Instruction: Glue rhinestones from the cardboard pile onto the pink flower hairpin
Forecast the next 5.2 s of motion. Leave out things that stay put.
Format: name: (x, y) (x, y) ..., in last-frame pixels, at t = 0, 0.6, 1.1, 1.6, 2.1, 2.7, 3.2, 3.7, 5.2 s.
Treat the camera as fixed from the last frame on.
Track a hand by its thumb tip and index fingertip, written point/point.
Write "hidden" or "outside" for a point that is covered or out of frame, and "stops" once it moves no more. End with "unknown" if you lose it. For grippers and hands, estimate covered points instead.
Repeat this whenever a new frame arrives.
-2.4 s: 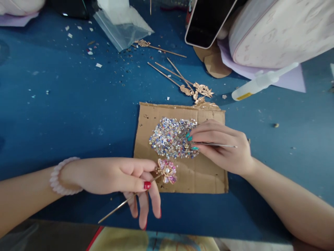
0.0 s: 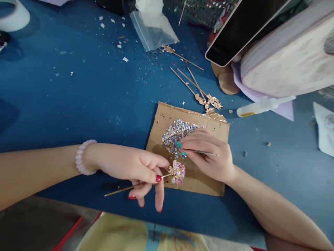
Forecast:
pink flower hairpin: (177, 172) (176, 171) (174, 170) (172, 185) (173, 180) (173, 179) stops
metal tweezers: (196, 151) (195, 152) (196, 153) (195, 165) (193, 162) (193, 160) (195, 161) stops
left hand: (168, 181)/(171, 187) (171, 183)/(175, 186) (169, 184)/(169, 182) (160, 194)/(155, 190) (164, 200)/(168, 196) (164, 203)/(169, 194) (164, 199)/(170, 195) (167, 195)/(173, 196) (164, 188)/(172, 194)
right hand: (183, 147)/(179, 152) (182, 149)/(179, 152) (183, 149)/(181, 153) (178, 163)/(177, 161) (177, 160)/(176, 159) (177, 158)/(177, 158) (179, 158)/(178, 158) stops

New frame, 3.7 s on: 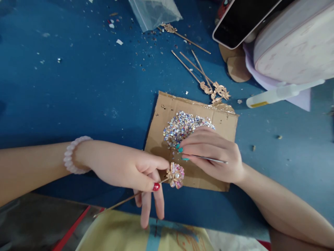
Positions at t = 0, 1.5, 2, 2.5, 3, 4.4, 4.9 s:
metal tweezers: (201, 158) (202, 156) (213, 153) (205, 155) (205, 150) stops
left hand: (169, 193)/(176, 194) (166, 185)/(174, 191) (168, 182)/(167, 187) (169, 183)/(170, 188) (172, 185)/(173, 189) (166, 193)/(169, 191) (166, 186)/(165, 190)
right hand: (183, 155)/(182, 155) (184, 153)/(182, 155) (191, 151)/(189, 154) (185, 154)/(183, 155) (185, 148)/(184, 150) (187, 150)/(185, 153) (188, 147)/(186, 151)

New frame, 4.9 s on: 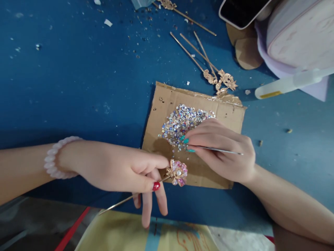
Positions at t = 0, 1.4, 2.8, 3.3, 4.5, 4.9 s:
metal tweezers: (211, 149) (229, 133) (248, 141) (240, 143) (250, 145) (211, 147)
left hand: (166, 187)/(164, 192) (168, 183)/(166, 193) (162, 183)/(167, 191) (165, 181)/(164, 194) (163, 182)/(174, 188) (168, 182)/(177, 185)
right hand: (189, 144)/(187, 149) (205, 129)/(202, 135) (224, 139)/(221, 146) (221, 141)/(218, 147) (224, 141)/(225, 148) (225, 148)/(216, 153)

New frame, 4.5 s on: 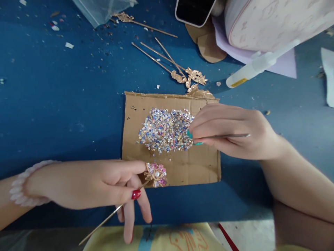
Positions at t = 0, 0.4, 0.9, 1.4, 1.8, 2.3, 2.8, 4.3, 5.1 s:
pink flower hairpin: (156, 175) (157, 172) (156, 158) (153, 148) (154, 147) (154, 148) (153, 148) (153, 148) (156, 154)
metal tweezers: (217, 137) (184, 145) (225, 145) (188, 171) (183, 168) (183, 171) (182, 170) (180, 169) (228, 136)
left hand: (146, 188)/(158, 192) (150, 187)/(162, 188) (151, 176)/(167, 167) (151, 168)/(166, 164) (153, 170)/(169, 162) (152, 169)/(169, 162) (152, 168)/(168, 164) (151, 170)/(166, 166) (156, 173)/(165, 157)
right hand: (195, 137)/(195, 144) (194, 144)/(192, 149) (192, 143)/(186, 149) (162, 168)/(161, 166) (157, 167)/(158, 166) (157, 166)/(157, 167) (157, 165)/(157, 166) (158, 166)/(157, 168) (210, 132)/(203, 134)

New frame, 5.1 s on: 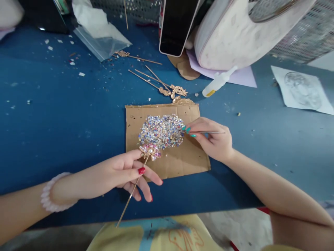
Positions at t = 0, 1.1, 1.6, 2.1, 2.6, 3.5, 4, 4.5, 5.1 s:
metal tweezers: (204, 132) (199, 135) (201, 134) (200, 135) (199, 137) (199, 133) (199, 138) (203, 119) (196, 130)
right hand: (191, 131)/(186, 133) (190, 134)/(187, 136) (192, 134)/(186, 136) (190, 134)/(186, 136) (190, 135)/(186, 138) (189, 131)/(185, 134) (188, 137)/(185, 140) (193, 119)/(189, 121) (184, 132)/(180, 131)

